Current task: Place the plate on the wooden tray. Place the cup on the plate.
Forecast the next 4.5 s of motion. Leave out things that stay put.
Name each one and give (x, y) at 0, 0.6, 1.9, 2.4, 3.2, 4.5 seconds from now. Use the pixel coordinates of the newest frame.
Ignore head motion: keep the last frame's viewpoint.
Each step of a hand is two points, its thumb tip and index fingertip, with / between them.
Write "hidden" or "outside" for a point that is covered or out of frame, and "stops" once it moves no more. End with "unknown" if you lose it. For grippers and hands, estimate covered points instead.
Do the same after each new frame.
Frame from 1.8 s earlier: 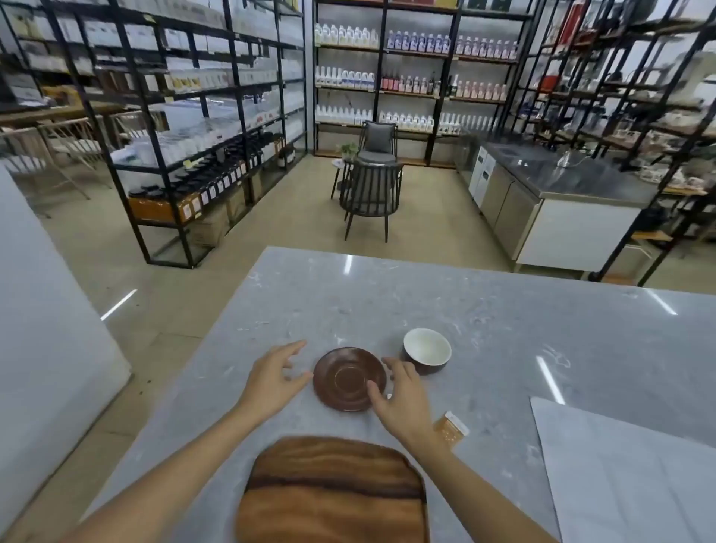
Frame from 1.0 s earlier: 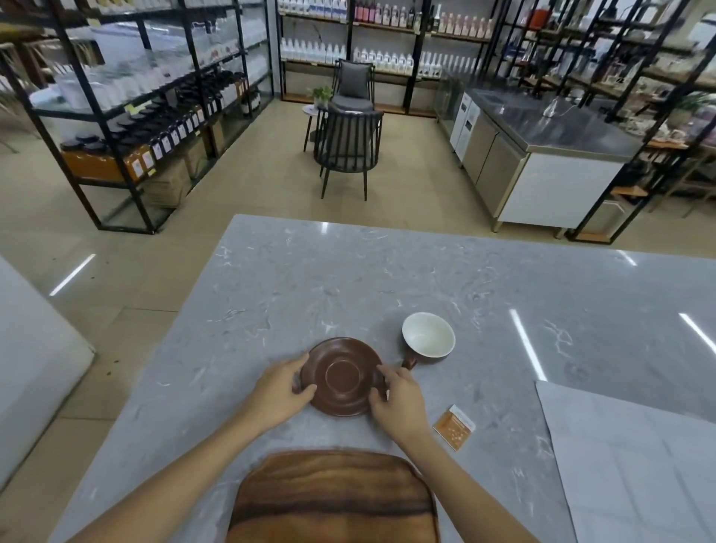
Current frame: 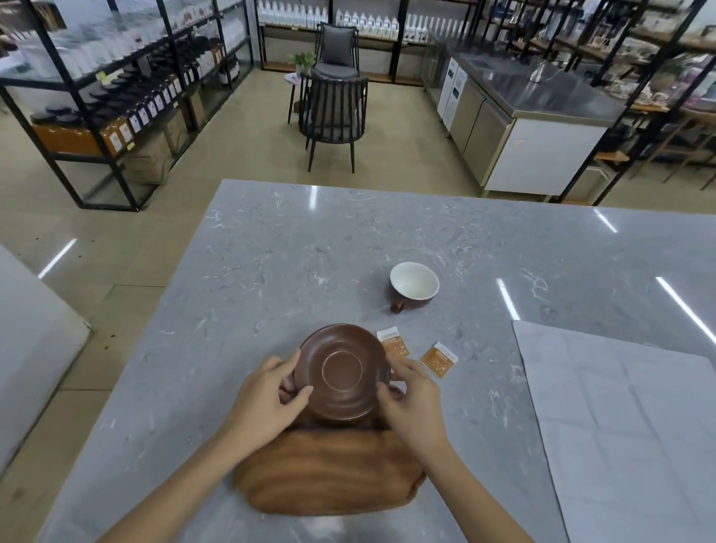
brown saucer plate: (342, 372) (343, 427) (343, 435) stops
left hand: (310, 388)/(298, 343) (306, 448)/(300, 403) (309, 474)/(290, 424) (310, 474)/(290, 425) (325, 357)/(330, 337) (400, 296)/(405, 268)
right hand: (383, 385)/(382, 353) (386, 451)/(386, 418) (381, 470)/(390, 431) (382, 468)/(390, 429) (417, 376)/(413, 367) (397, 314)/(395, 318)

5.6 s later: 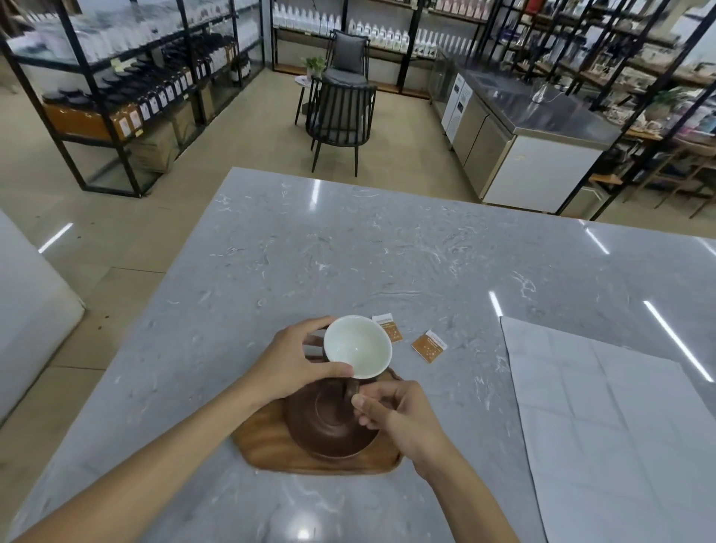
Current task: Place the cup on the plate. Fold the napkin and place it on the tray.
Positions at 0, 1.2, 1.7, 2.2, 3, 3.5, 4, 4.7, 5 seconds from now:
brown cup with white interior: (357, 349) (339, 396) stops
white napkin: (621, 442) (621, 442) (621, 442) (621, 442) (621, 442) (621, 442) (596, 426) (600, 407) (611, 406)
left hand: (354, 375)/(346, 321) (331, 424)/(318, 363) (325, 427)/(312, 366) (323, 427)/(318, 368) (323, 409)/(305, 357) (504, 489)/(507, 475) outside/(581, 541) (648, 488)/(638, 482) (681, 430)/(673, 432)
right hand: (355, 397)/(351, 406) (342, 448)/(338, 463) (375, 407)/(378, 376) (372, 407)/(369, 379) (396, 402)/(389, 383) (540, 461)/(528, 444) outside/(621, 518) outside outside

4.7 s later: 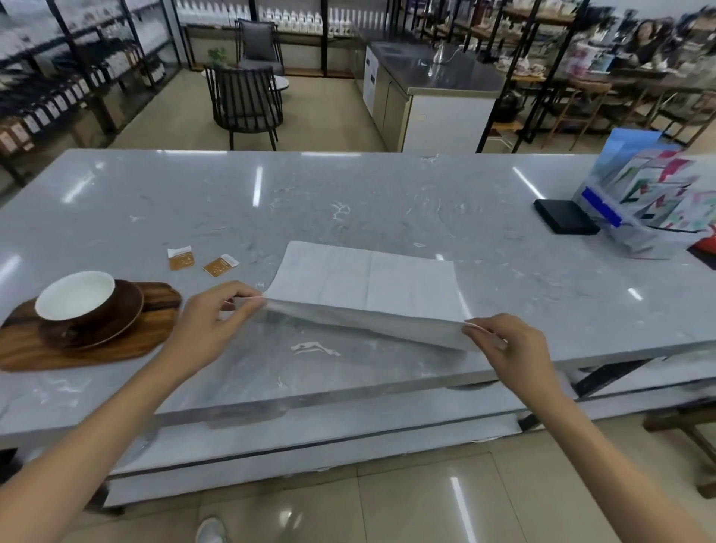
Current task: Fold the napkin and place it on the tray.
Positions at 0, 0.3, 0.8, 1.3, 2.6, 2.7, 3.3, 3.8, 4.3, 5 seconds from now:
white napkin: (367, 293) (365, 288) (347, 291) (348, 309) (347, 288) (349, 267) (351, 252) (339, 290) (338, 300) (337, 320)
left hand: (260, 304)/(263, 305) (242, 246)/(239, 248) (219, 233)/(223, 232) (248, 252)/(247, 254) (232, 181)/(236, 181) (220, 159)/(224, 156) (148, 67)/(150, 59) (219, 170)/(219, 166) (228, 236)/(231, 233) (227, 353)/(232, 351)
right hand: (469, 335)/(469, 329) (493, 259)/(494, 254) (472, 241)/(473, 236) (452, 257)/(452, 258) (473, 201)/(471, 201) (489, 181)/(486, 178) (558, 97)/(552, 89) (451, 176)/(450, 177) (442, 230)/(440, 231) (443, 334)/(441, 332)

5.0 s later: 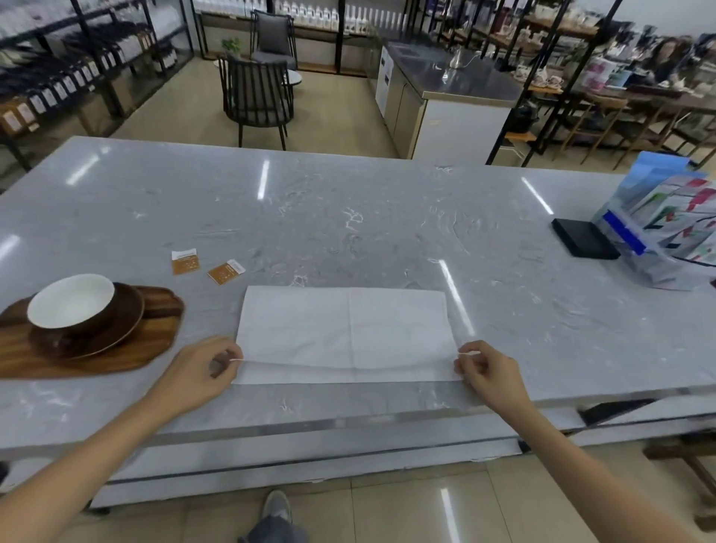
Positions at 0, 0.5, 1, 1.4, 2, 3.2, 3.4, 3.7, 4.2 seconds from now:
white napkin: (349, 333) (351, 335) (350, 336) (347, 337) (346, 338) (344, 338) (342, 343) (344, 345) (340, 350)
left hand: (233, 367)/(239, 366) (236, 383)/(240, 382) (230, 388)/(236, 386) (225, 386)/(229, 383) (226, 386)/(226, 385) (278, 310)/(272, 285) (284, 321)/(280, 295) (374, 297)/(386, 284) (440, 316)/(436, 306)
right hand: (464, 359)/(461, 357) (470, 377)/(466, 369) (473, 385)/(466, 377) (463, 386)/(460, 378) (463, 392)/(457, 382) (422, 313)/(425, 293) (434, 327)/(452, 312) (438, 368)/(462, 363) (437, 367)/(457, 376)

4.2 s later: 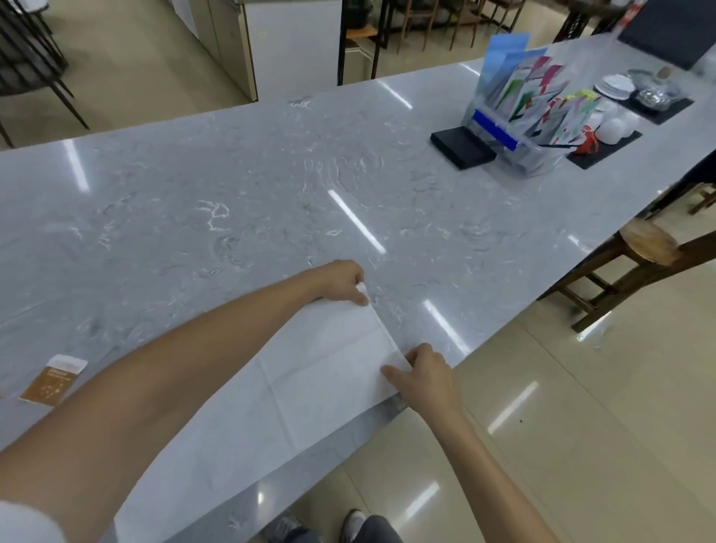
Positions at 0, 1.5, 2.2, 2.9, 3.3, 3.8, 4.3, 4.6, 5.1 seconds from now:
white napkin: (272, 397) (136, 99) (235, 479) (236, 395) (242, 398) (241, 398) (237, 396) (236, 409) (234, 413)
left hand: (365, 303)/(356, 290) outside outside (136, 377)/(132, 360) (151, 377)/(144, 372) (154, 380)/(133, 373) (229, 421)/(202, 391) (217, 473)/(183, 438) (223, 442)/(191, 404)
right hand: (386, 367)/(407, 363) outside (363, 408)/(354, 401) (257, 305)/(252, 299) (267, 308)/(264, 300) (266, 309)/(267, 301) (241, 386)/(235, 346) (265, 388)/(260, 348) (265, 396)/(255, 354)

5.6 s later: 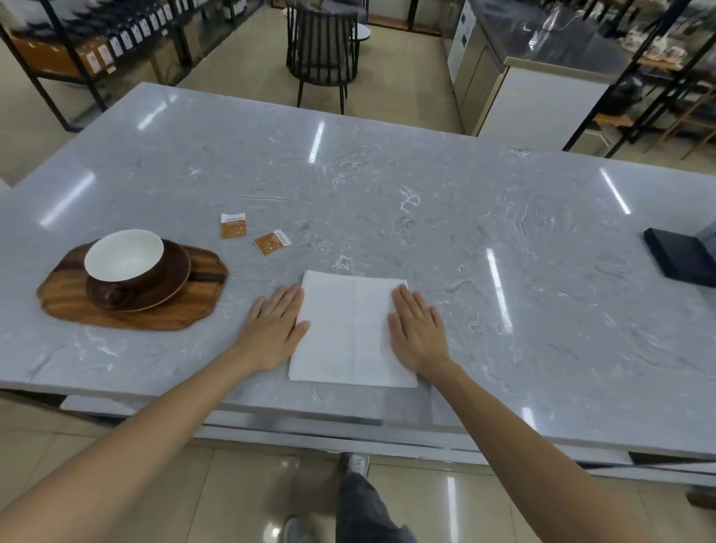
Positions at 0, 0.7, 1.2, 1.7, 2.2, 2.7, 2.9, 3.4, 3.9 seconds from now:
white napkin: (354, 327) (353, 332) (354, 301) (372, 298) (375, 352) (399, 363) (403, 356) (392, 350) (396, 353)
left hand: (304, 322)/(297, 289) (319, 293)/(317, 283) (312, 258)/(319, 252) (352, 339)/(361, 328) (404, 418)/(404, 395) (336, 384)/(349, 378) (349, 340)/(350, 345) (339, 332)/(336, 334) (380, 344)/(379, 309)
right hand: (395, 313)/(400, 290) (393, 296)/(399, 289) (411, 270)/(410, 273) (436, 309)/(428, 297) (407, 419)/(407, 374) (467, 402)/(459, 395) (470, 357)/(471, 341) (447, 333)/(458, 324) (417, 352)/(426, 320)

